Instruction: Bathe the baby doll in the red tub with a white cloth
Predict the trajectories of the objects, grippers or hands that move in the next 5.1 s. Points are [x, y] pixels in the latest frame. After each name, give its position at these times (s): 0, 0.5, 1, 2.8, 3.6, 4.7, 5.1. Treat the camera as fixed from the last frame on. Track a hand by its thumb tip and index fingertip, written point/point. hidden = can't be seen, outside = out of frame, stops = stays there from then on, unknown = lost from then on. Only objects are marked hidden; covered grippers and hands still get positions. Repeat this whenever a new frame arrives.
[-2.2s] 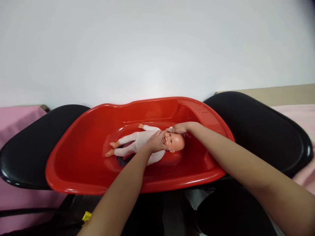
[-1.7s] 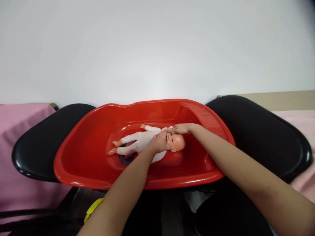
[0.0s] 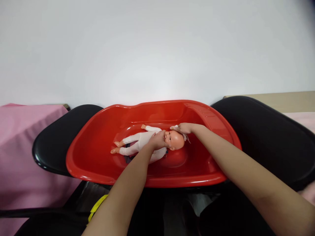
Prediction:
white washcloth with yellow print: [177, 129] [167, 130] [181, 132] [184, 152] [176, 132] stops
right hand: [170, 128]/[177, 136] [167, 133]/[168, 136] [174, 127]/[180, 133] [176, 147]/[180, 149] [177, 125]/[177, 123] [175, 140]/[174, 136] [178, 141]/[170, 134]

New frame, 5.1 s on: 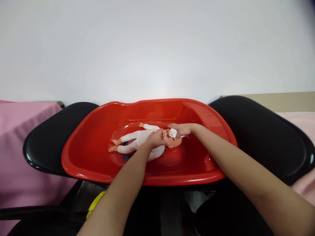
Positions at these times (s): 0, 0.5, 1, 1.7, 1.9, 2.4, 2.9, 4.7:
white washcloth with yellow print: [173, 133] [172, 126] [170, 124] [170, 125] [172, 126] [172, 126] [171, 125] [180, 139]
left hand: [170, 146]/[165, 137] [172, 147]/[168, 135] [172, 149]/[170, 134] [173, 149]/[169, 135] [172, 149]/[169, 135] [173, 149]/[170, 135] [172, 147]/[168, 134] [173, 146]/[167, 136]
right hand: [176, 140]/[168, 133] [167, 129]/[171, 133] [166, 124]/[168, 132] [166, 125]/[169, 131] [167, 128]/[173, 132] [168, 128]/[173, 133] [167, 126]/[171, 129] [176, 142]/[180, 141]

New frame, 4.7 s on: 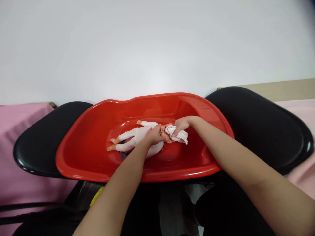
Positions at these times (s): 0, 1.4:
white washcloth with yellow print: [177, 134] [169, 127]
right hand: [173, 137]/[177, 136] [167, 132]/[166, 124]

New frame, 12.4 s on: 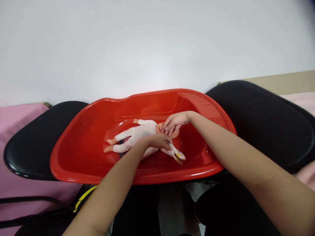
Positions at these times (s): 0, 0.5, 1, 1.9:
white washcloth with yellow print: [174, 152] [161, 122] [154, 119] [159, 122]
baby doll with white body: [143, 134] [147, 138] stops
left hand: [170, 151]/[169, 149] [152, 114]/[152, 115] [143, 112]/[148, 111] [150, 115]/[155, 115]
right hand: [165, 131]/[163, 132] [163, 124]/[161, 126] [163, 126]/[158, 125] [161, 121]/[158, 118]

